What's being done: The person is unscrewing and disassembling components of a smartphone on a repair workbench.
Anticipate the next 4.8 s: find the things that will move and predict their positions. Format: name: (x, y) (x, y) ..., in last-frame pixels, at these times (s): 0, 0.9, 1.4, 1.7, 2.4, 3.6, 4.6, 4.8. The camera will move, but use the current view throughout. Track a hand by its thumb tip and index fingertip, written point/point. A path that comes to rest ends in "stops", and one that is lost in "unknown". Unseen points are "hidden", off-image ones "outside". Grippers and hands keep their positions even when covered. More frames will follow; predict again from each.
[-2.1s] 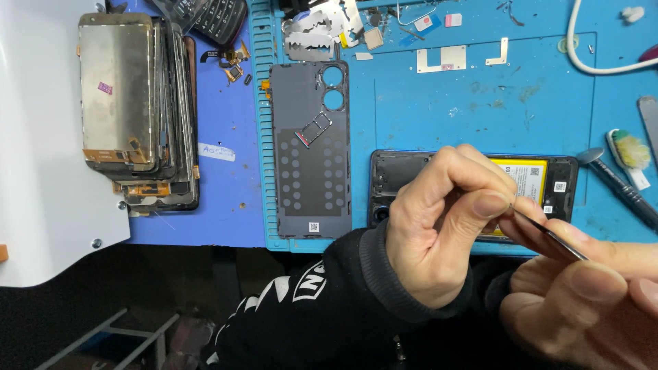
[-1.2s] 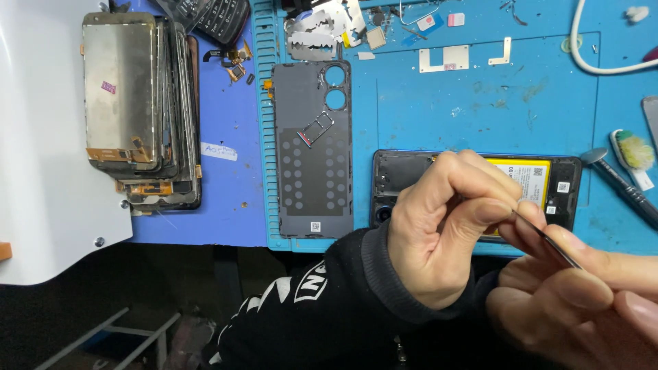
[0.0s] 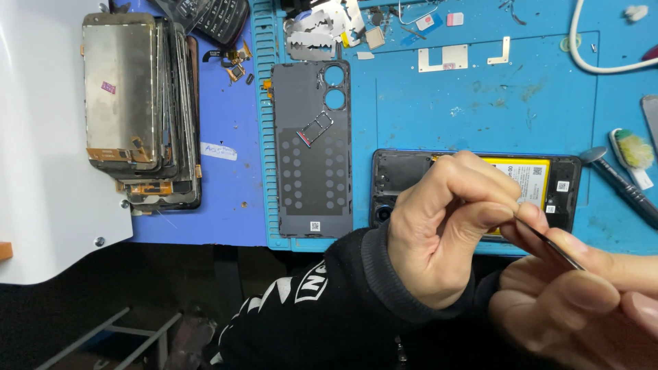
metal tweezers: (562, 254) (557, 248) (552, 249) (552, 253) (556, 255) (560, 264) outside outside
left hand: (499, 203)/(497, 219) (490, 196)/(488, 219) (496, 202)/(489, 217) (493, 200)/(486, 221) (491, 207)/(483, 226) (499, 214)/(495, 225) (514, 203)/(507, 205) (522, 212)/(514, 208)
right hand: (540, 232)/(589, 311) (545, 226)/(545, 271) (543, 227)/(569, 298) (542, 226)/(529, 284) (590, 249)/(555, 248) (531, 223)/(533, 282) outside outside

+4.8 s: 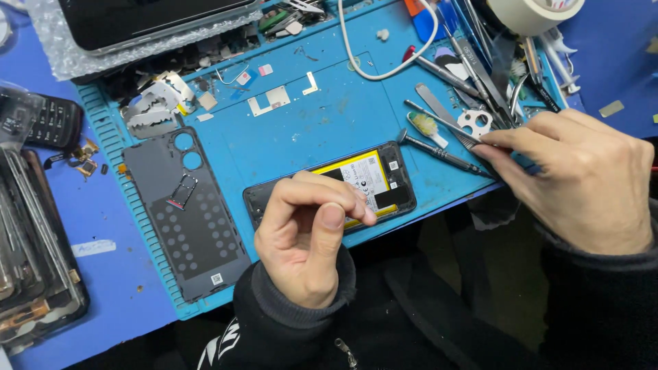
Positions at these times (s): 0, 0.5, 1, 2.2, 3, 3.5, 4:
metal tweezers: (463, 133) (432, 120) stops
tiny screw: hidden hidden hidden hidden (382, 217) (377, 204) (372, 201)
small gold-tipped component: hidden hidden hidden hidden (423, 181) (411, 187) (396, 197)
left hand: (336, 206)/(337, 206) (375, 211)/(361, 205) (380, 217)/(365, 209) (364, 211)/(358, 202) (366, 216)/(356, 210) (366, 215)/(359, 208) (359, 209)/(355, 203)
right hand: (479, 151)/(492, 137) (521, 111)/(529, 92) (473, 118)/(485, 110) unknown

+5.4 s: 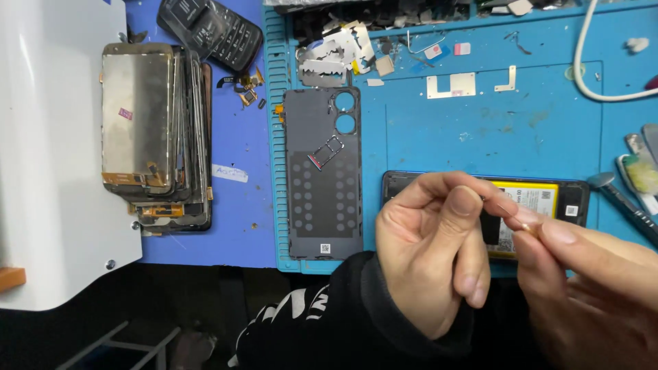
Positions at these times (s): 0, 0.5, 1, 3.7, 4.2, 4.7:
tiny screw: (483, 199) (498, 198) (500, 201) stops
left hand: (460, 192)/(483, 205) (474, 188)/(491, 209) (477, 194)/(492, 212) (479, 196)/(489, 214) stops

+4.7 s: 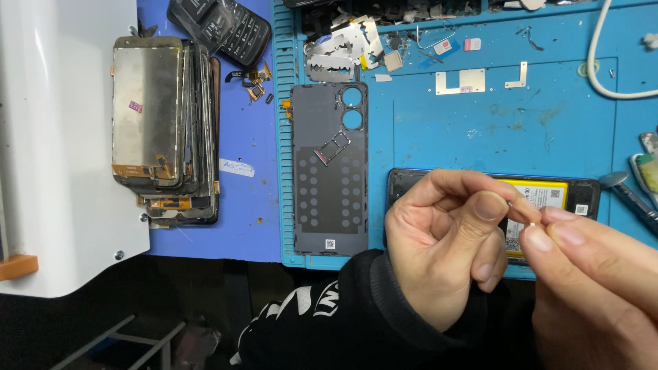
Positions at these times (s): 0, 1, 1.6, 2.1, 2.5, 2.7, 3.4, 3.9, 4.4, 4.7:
dark precision screwdriver: (640, 209) (640, 209) (640, 209) (640, 209) (640, 209) (640, 209) (640, 209) (640, 209) (640, 209) outside
small gold-tipped component: (533, 225) hidden (517, 231) (520, 232) (524, 221) (523, 223) (543, 222) hidden hidden hidden
left hand: (491, 196)/(495, 212) (494, 201)/(495, 216) (492, 202)/(493, 218) (493, 201)/(496, 221) (500, 209)/(502, 213) (498, 208)/(496, 216) (491, 204)/(490, 217) (481, 201)/(488, 204) (472, 189)/(490, 187) (485, 202)/(496, 195)
right hand: (525, 258)/(545, 248) (519, 248)/(531, 245) (504, 252)/(534, 233) (510, 247)/(519, 238) (511, 237)/(532, 215) (518, 234)/(534, 229) (550, 244)/(577, 242) outside outside outside

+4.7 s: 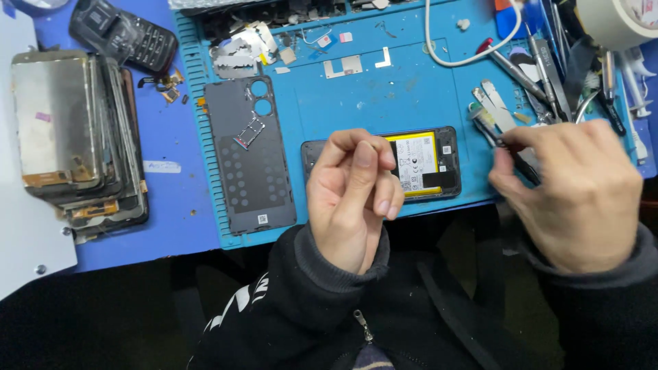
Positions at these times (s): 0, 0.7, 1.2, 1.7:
dark precision screwdriver: (514, 156) (483, 164) (484, 166) (514, 162)
tiny screw: hidden (405, 172) (411, 176) (420, 178)
left hand: (360, 148)/(369, 143) (389, 169)/(402, 170) (395, 172)/(406, 171) (404, 178)/(410, 180)
right hand: (506, 157)/(516, 142) (516, 145)/(526, 135) (536, 157)/(532, 148) (550, 151)/(534, 145)

